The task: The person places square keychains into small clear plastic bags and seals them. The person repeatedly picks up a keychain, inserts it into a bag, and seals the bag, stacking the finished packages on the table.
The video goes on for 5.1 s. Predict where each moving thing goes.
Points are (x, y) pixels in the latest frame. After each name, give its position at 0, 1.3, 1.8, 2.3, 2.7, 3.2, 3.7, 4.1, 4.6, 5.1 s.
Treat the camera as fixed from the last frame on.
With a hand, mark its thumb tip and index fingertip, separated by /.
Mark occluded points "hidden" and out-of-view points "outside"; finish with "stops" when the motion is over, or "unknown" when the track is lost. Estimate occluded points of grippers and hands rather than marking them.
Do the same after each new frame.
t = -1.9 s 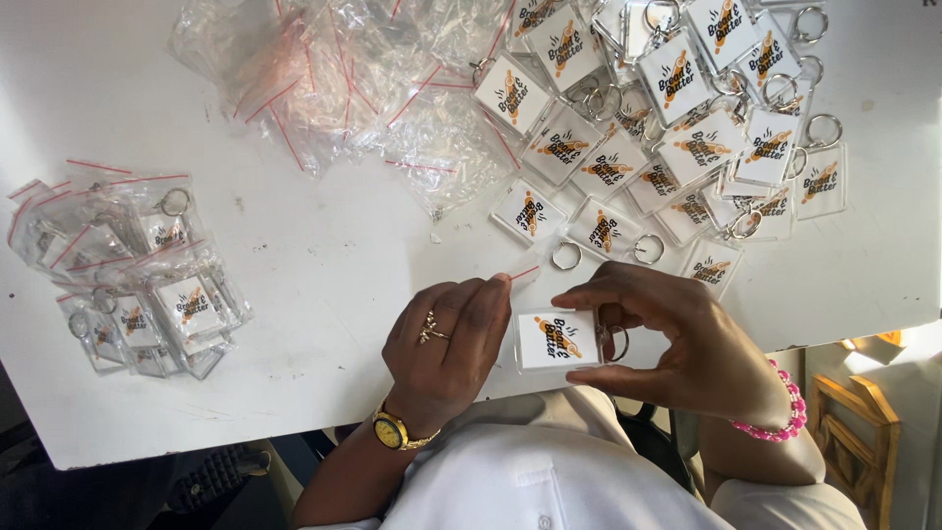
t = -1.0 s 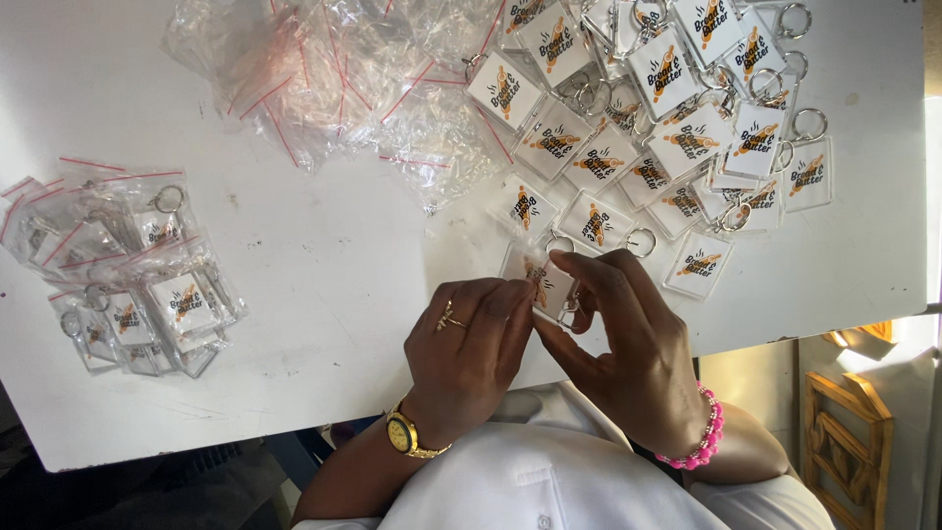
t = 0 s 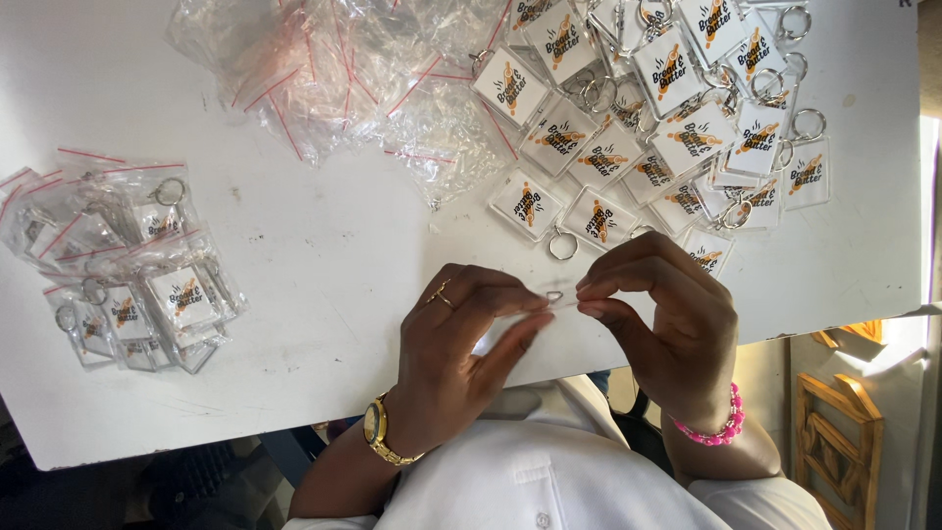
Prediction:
square acrylic logo keychain: (542, 302) (545, 324) (489, 324) (403, 320) (360, 333) (270, 347) (133, 318) (123, 301) stops
small clear zip bag: (545, 302) (546, 322) (497, 308) (408, 302) (362, 314) (267, 334) (129, 303) (119, 288) stops
left hand: (542, 311)/(539, 304) (520, 316)/(520, 325) (466, 343)/(465, 326) (342, 373)/(344, 367) (248, 416)/(255, 417) (139, 427)/(144, 433) (3, 445)/(34, 411) (48, 406)/(60, 384) (248, 367)/(260, 351) (384, 351)/(382, 332)
right hand: (585, 290)/(587, 297) (577, 298)/(580, 310) (536, 279)/(552, 269) (427, 308)/(431, 298) (369, 309)/(360, 312) (260, 365)/(270, 353) (137, 367)/(124, 302) (212, 347)/(213, 327) (280, 342)/(268, 338) (424, 265)/(422, 256)

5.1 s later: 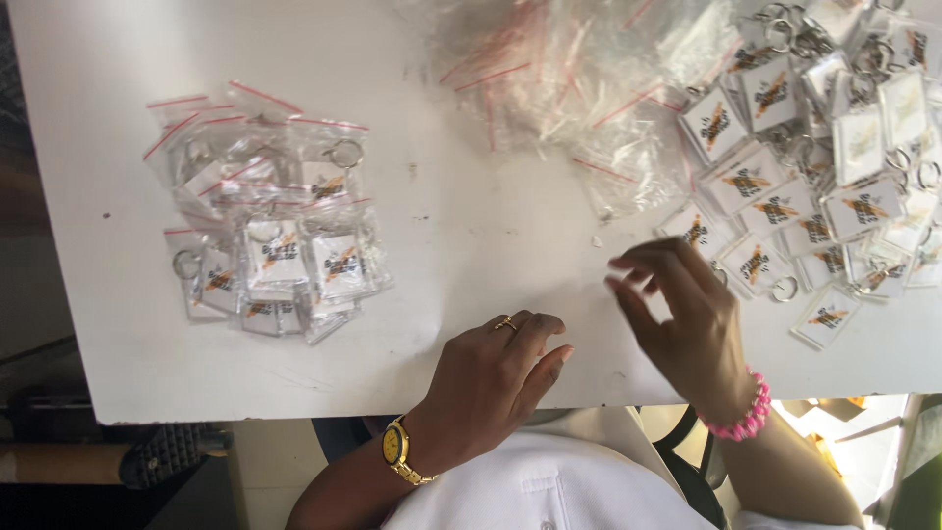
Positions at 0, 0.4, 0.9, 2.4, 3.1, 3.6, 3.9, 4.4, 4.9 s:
small clear zip bag: (633, 178) (630, 183) (704, 277) (725, 250) (719, 264) (724, 269) (726, 264) (748, 289) (721, 271)
left hand: (563, 353)/(557, 334) (611, 354)/(604, 338) (682, 348)/(697, 324) (712, 299)/(723, 287) (727, 314)/(748, 283) (740, 317)/(753, 284) (738, 310)/(757, 287) (745, 315)/(750, 309) (722, 311)/(735, 303)
right hand: (612, 275)/(615, 266) (650, 198)/(664, 208) (756, 286)/(734, 300) (730, 299)/(756, 277) (727, 305)/(724, 274) (740, 302)/(746, 298) (749, 299)/(745, 300) (728, 311)/(728, 325) (745, 314)/(761, 321)

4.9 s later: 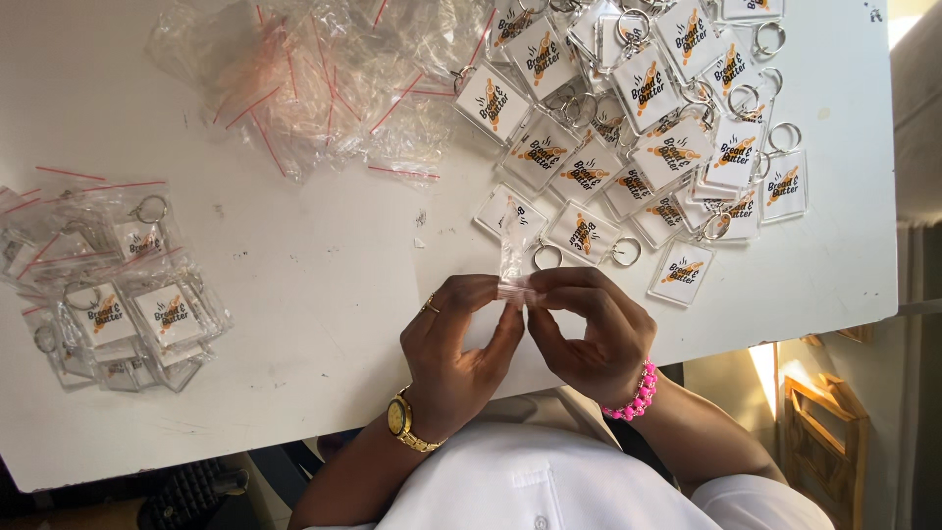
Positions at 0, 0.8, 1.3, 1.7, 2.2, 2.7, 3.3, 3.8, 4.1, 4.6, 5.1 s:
square acrylic logo keychain: (671, 152) (664, 151) (563, 324) (557, 276) (507, 275) (480, 303) (499, 308) (529, 325) (575, 294) (563, 306) (557, 310)
small clear zip bag: (515, 253) (496, 246) (486, 251) (482, 258) (483, 260) (480, 287) (498, 293) (531, 323) (572, 293) (565, 306) (559, 311)
left hand: (508, 296)/(506, 287) (494, 281)/(499, 279) (507, 278)/(503, 283) (509, 273)/(505, 274) (493, 280)/(495, 274) (484, 302)/(484, 302) (495, 302)/(492, 309) (517, 335)/(519, 336) (503, 332)/(511, 307) (540, 317)/(545, 313) (556, 325)/(559, 325)
right hand: (538, 294)/(542, 300) (698, 168)/(661, 134) (581, 356)/(561, 297) (566, 301)/(568, 257) (504, 308)/(526, 253) (511, 347)/(544, 271) (524, 334)/(548, 322) (555, 330)/(556, 328) (603, 291)/(608, 303) (596, 303)/(610, 306) (574, 319)/(575, 332)

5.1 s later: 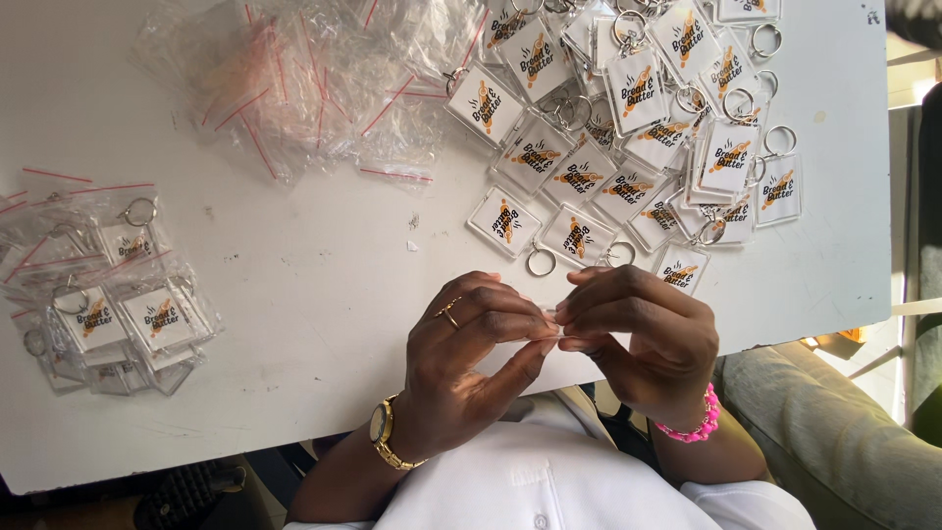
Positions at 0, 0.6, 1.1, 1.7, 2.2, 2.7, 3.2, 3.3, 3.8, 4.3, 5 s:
square acrylic logo keychain: (549, 318) (539, 344) (522, 342) (479, 330) (435, 345) (339, 355) (108, 374) (51, 370) (58, 345) stops
small clear zip bag: (551, 319) (541, 344) (527, 324) (489, 314) (444, 331) (353, 349) (110, 353) (54, 351) (51, 333) stops
left hand: (548, 333)/(551, 333) (512, 350)/(516, 356) (493, 360)/(488, 331) (412, 366)/(410, 373) (364, 380)/(367, 352) (270, 391)/(271, 382) (45, 409)/(36, 411) (3, 414)/outside outside (127, 476)/(177, 396) (265, 412)/(314, 352)
right hand: (566, 326)/(568, 339) (560, 348)/(567, 349) (568, 290)/(581, 289) (521, 287)/(531, 283) (462, 298)/(473, 291) (335, 367)/(342, 350) (290, 350)/(296, 313) (294, 344)/(297, 308) (287, 333)/(307, 311) (288, 351)/(288, 342) (401, 274)/(394, 270)

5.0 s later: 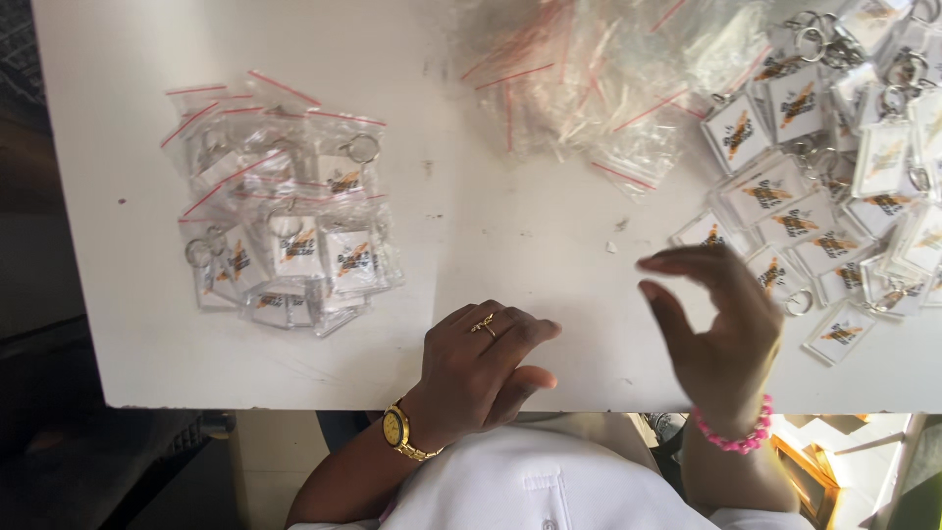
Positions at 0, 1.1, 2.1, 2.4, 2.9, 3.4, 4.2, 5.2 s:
square acrylic logo keychain: (706, 240) (727, 279) (765, 275) (763, 271) (780, 257) (764, 274) (769, 269) (759, 275)
small clear zip bag: (640, 152) (720, 171) (739, 232) (734, 234) (744, 224) (746, 237) (742, 235) (718, 243)
left hand: (548, 379)/(552, 329) (724, 203)/(720, 202) (711, 260)/(730, 249) (710, 265)/(738, 244) (712, 271)/(753, 235) (719, 277)/(759, 248) (718, 277)/(740, 251) (706, 266)/(714, 257)
right hand: (646, 273)/(649, 268) (730, 277)/(737, 275) (709, 287)/(730, 259) (713, 264)/(727, 251) (721, 249)/(728, 246) (706, 272)/(721, 273) (724, 260)/(722, 268) (726, 257)/(714, 265)

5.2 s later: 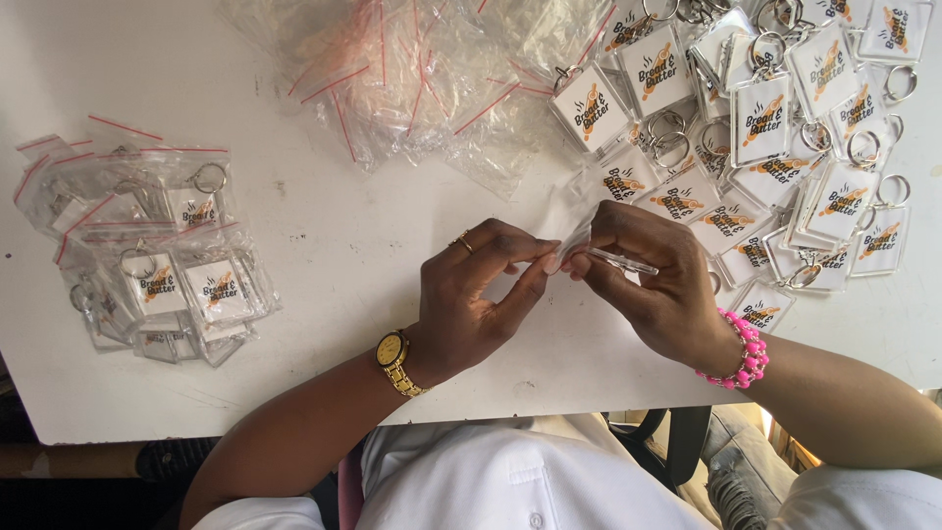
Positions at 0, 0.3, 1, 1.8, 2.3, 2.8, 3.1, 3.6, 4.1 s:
square acrylic logo keychain: (618, 264) (592, 281) (582, 289) (558, 235) (532, 235) (539, 283) (558, 275) stops
small clear zip bag: (574, 233) (555, 227) (550, 221) (518, 220) (518, 228) (543, 280) (567, 274) stops
left hand: (550, 261)/(555, 252) (526, 239)/(527, 236) (529, 247)/(529, 241) (528, 246)/(524, 247) (533, 258)/(527, 261) (525, 303)/(526, 303) (543, 283)/(545, 266) (549, 272)/(547, 268) (541, 266)/(544, 263)
right hand: (575, 249)/(569, 257) (565, 301)/(563, 263) (581, 280)/(595, 304) (575, 275)/(572, 259) (570, 290)/(582, 236) (578, 298)/(570, 258) (599, 278)/(594, 267) (586, 269)/(593, 266) (586, 272)/(587, 271)

